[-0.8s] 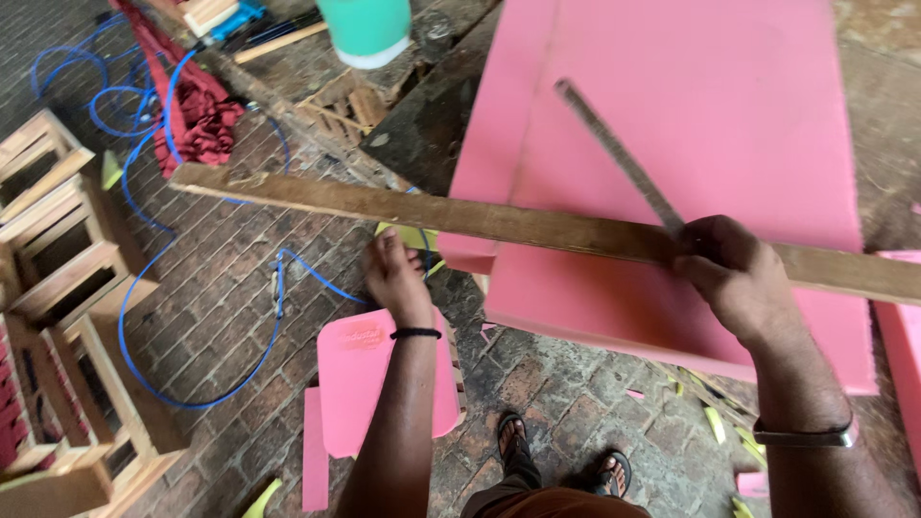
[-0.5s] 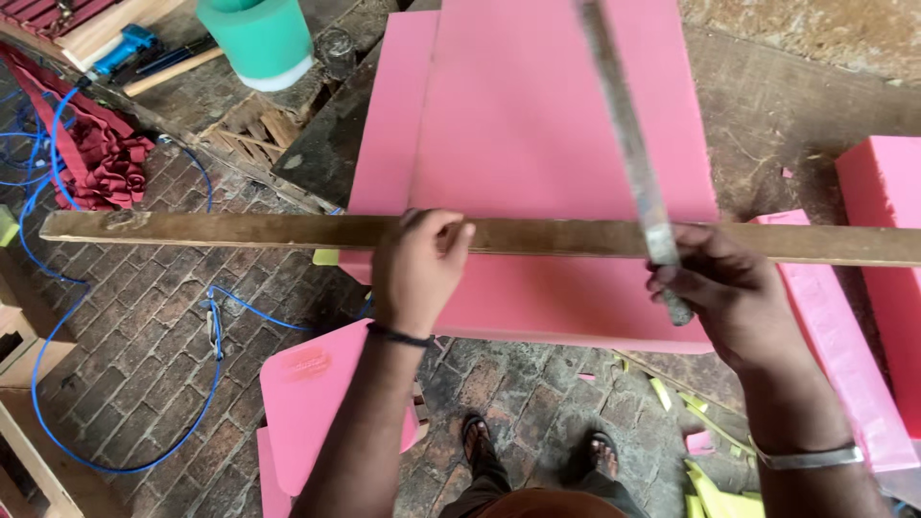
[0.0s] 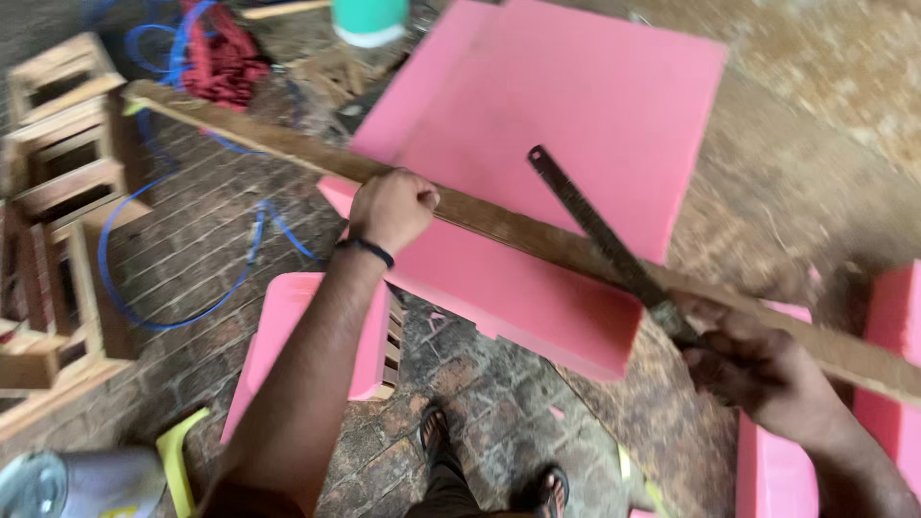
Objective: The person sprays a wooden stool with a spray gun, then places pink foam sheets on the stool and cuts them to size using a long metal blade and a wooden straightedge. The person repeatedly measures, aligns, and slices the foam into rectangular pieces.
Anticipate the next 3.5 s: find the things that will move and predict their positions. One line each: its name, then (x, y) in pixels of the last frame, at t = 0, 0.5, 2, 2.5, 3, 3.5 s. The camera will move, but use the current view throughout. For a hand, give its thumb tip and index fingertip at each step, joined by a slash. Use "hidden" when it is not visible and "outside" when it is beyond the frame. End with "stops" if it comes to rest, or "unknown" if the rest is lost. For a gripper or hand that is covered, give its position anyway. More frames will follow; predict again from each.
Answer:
long metal blade: (604, 239) (453, 232) (592, 276) (699, 317) (718, 324) (761, 339)
long wooden straightedge: (497, 223) (461, 212) (522, 232) (537, 236) (540, 236) (557, 237)
left hand: (434, 191)/(428, 191) (446, 172)/(438, 169) (513, 227)/(465, 210) (517, 226)/(472, 210) (513, 225)/(479, 220) (506, 216)/(465, 197)
right hand: (703, 368)/(685, 312) (507, 258)/(473, 237) (704, 316)/(654, 290) (818, 362)/(751, 339) (847, 386)/(790, 356) outside/(885, 385)

